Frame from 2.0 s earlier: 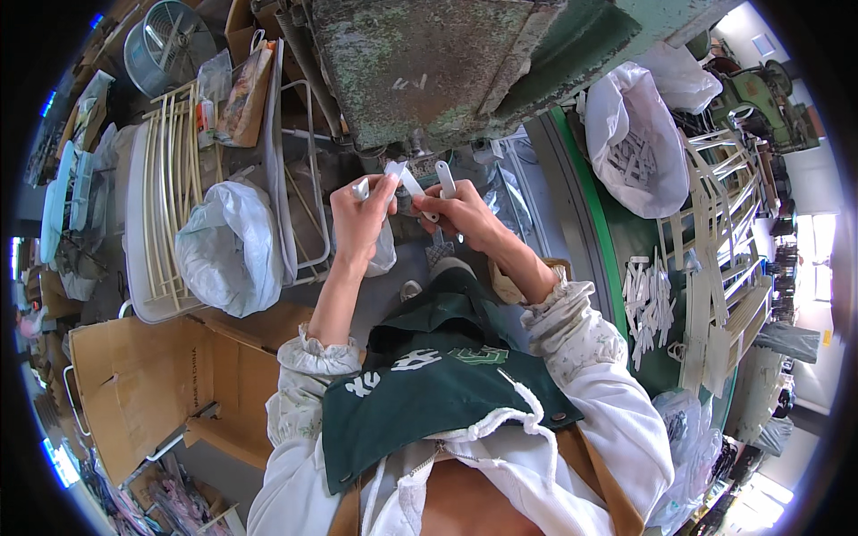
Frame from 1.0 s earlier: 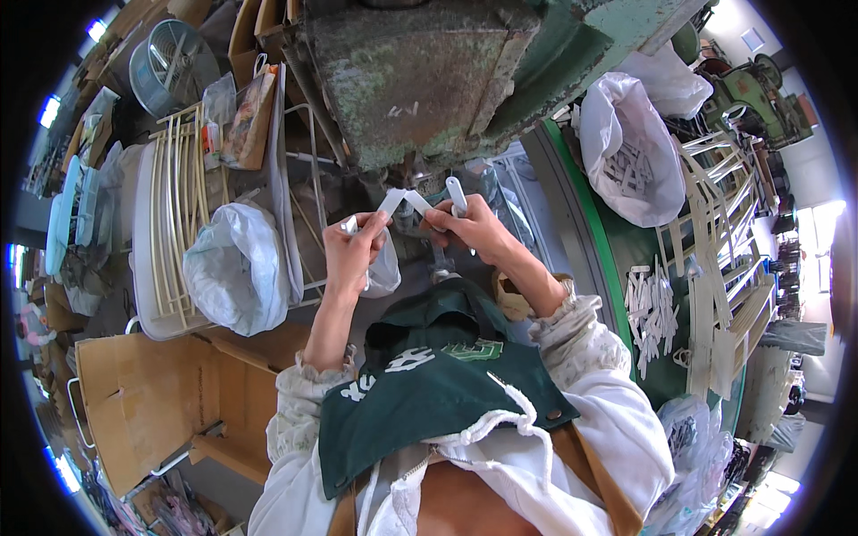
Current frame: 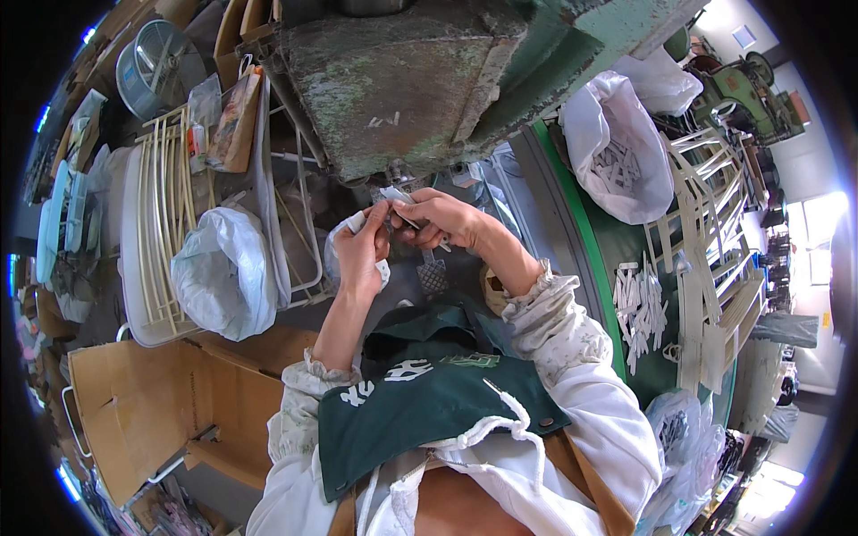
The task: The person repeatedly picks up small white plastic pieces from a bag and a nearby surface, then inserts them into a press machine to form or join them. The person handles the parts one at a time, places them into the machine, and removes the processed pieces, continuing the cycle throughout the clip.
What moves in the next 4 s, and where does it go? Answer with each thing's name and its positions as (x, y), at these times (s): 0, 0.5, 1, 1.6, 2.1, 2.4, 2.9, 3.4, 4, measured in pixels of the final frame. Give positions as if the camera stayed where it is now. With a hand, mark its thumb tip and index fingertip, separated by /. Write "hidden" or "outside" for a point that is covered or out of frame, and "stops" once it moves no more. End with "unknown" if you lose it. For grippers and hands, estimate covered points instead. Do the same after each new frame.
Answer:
white plastic strip: (401, 201) (399, 226) (399, 221) (399, 221) (406, 221) (407, 216) (406, 214) (553, 125) hidden
white plastic strip: hidden (353, 222) (374, 232) (360, 239) (379, 206) (379, 209) (372, 211) (529, 123) hidden
white plastic strip: hidden hidden hidden hidden (423, 196) (436, 207) (437, 203) (421, 208) (399, 214)
white plastic strip: hidden hidden hidden hidden hidden hidden hidden (372, 310) (386, 280)
left hand: (381, 206)/(389, 211) (381, 208)/(380, 221) (378, 216)/(389, 216) (360, 238)/(376, 239) (382, 203)/(388, 228) (371, 223)/(380, 243) (368, 219)/(372, 242) (372, 281)/(391, 273) (373, 244)/(388, 238)
right hand: (395, 200)/(400, 226) (414, 205)/(426, 199) (401, 178)/(403, 169) (398, 194)/(399, 189) (401, 217)/(406, 211) (412, 226)/(418, 232) (409, 218)/(416, 231) (571, 161)/(562, 158) (389, 199)/(388, 224)

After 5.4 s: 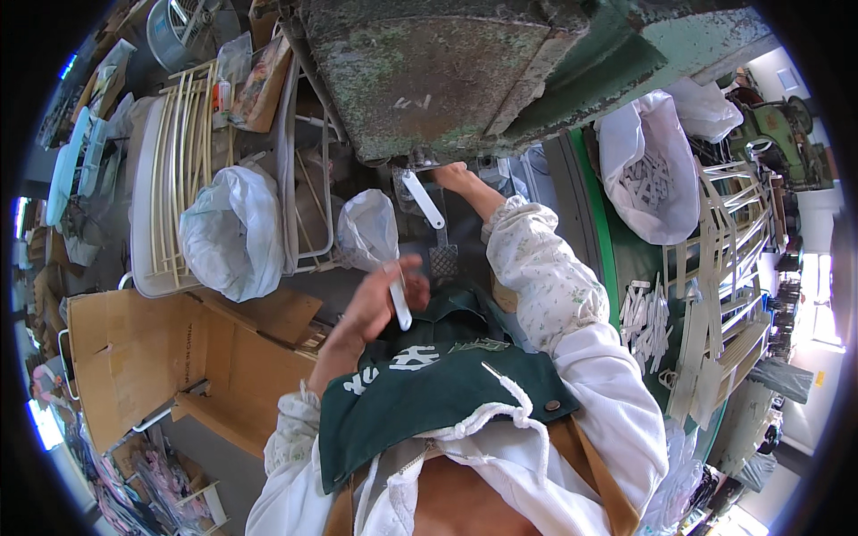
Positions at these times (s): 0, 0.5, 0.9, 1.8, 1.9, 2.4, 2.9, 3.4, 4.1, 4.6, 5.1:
white plastic strip: (424, 200) (424, 200) (424, 200) (421, 200) (420, 199) (454, 176) hidden hidden hidden hidden hidden
white plastic strip: (399, 300) (391, 288) (383, 222) (392, 191) (389, 194) (423, 171) hidden hidden hidden hidden hidden
white plastic strip: hidden hidden hidden (452, 207) (452, 206) (500, 197) (444, 206) (411, 200) (410, 191) (414, 215) (411, 197)
left hand: (398, 267)/(420, 265) (392, 279)/(399, 273) (380, 216)/(395, 212) (386, 197)/(393, 213) (384, 199)/(391, 216) (352, 192)/(380, 202) (446, 220)/(449, 225) (415, 205)/(426, 217) (410, 202)/(420, 212) (410, 212)/(416, 214) (407, 183)/(413, 202)
right hand: (429, 165)/(420, 148) (433, 157)/(433, 143) (410, 175)/(417, 161) (426, 211)/(427, 224) (426, 214)/(430, 227) (474, 195)/(468, 202) (450, 180)/(433, 185) (430, 162)/(425, 152) (438, 159)/(431, 146) (449, 228)/(434, 223) (443, 187)/(439, 182)

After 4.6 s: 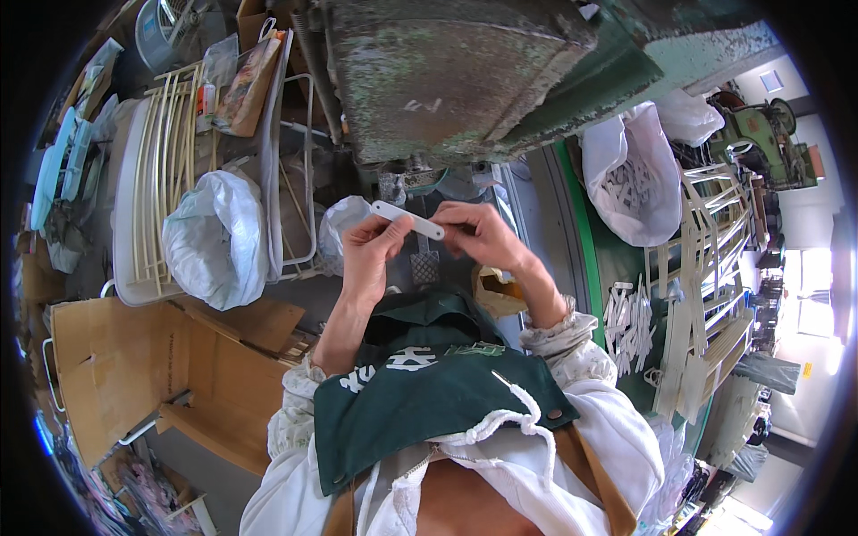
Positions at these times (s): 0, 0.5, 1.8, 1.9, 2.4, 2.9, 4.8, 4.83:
white plastic strip: (408, 220) (405, 202) stops
left hand: (404, 216)/(410, 219) (401, 187)/(406, 206) (247, 206)/(240, 205) (245, 207)/(238, 206) (242, 196)/(234, 195) (240, 242)/(230, 244) (442, 293)/(441, 290) (445, 295)/(443, 290)
right hand: (442, 233)/(427, 228) (437, 192)/(433, 187) (464, 259)/(465, 260) (464, 269)/(466, 272) (457, 289)/(456, 289) (422, 292)/(421, 290) (441, 280)/(425, 262) (441, 282)/(428, 266)

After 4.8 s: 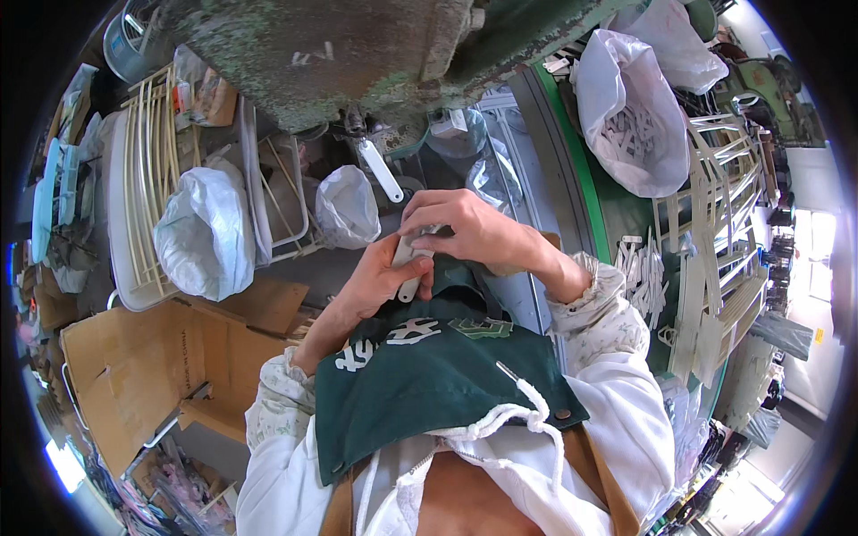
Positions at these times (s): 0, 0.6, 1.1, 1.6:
bunch of white plastic strips: (408, 261) (425, 256) (358, 235) (323, 166)
left hand: (430, 261)/(429, 256) (449, 302)/(428, 278) (386, 225)/(393, 214) (356, 162)/(358, 164)
right hand: (423, 247)/(407, 232) (460, 228)/(461, 222) (409, 231)/(400, 239) (383, 164)/(387, 188)

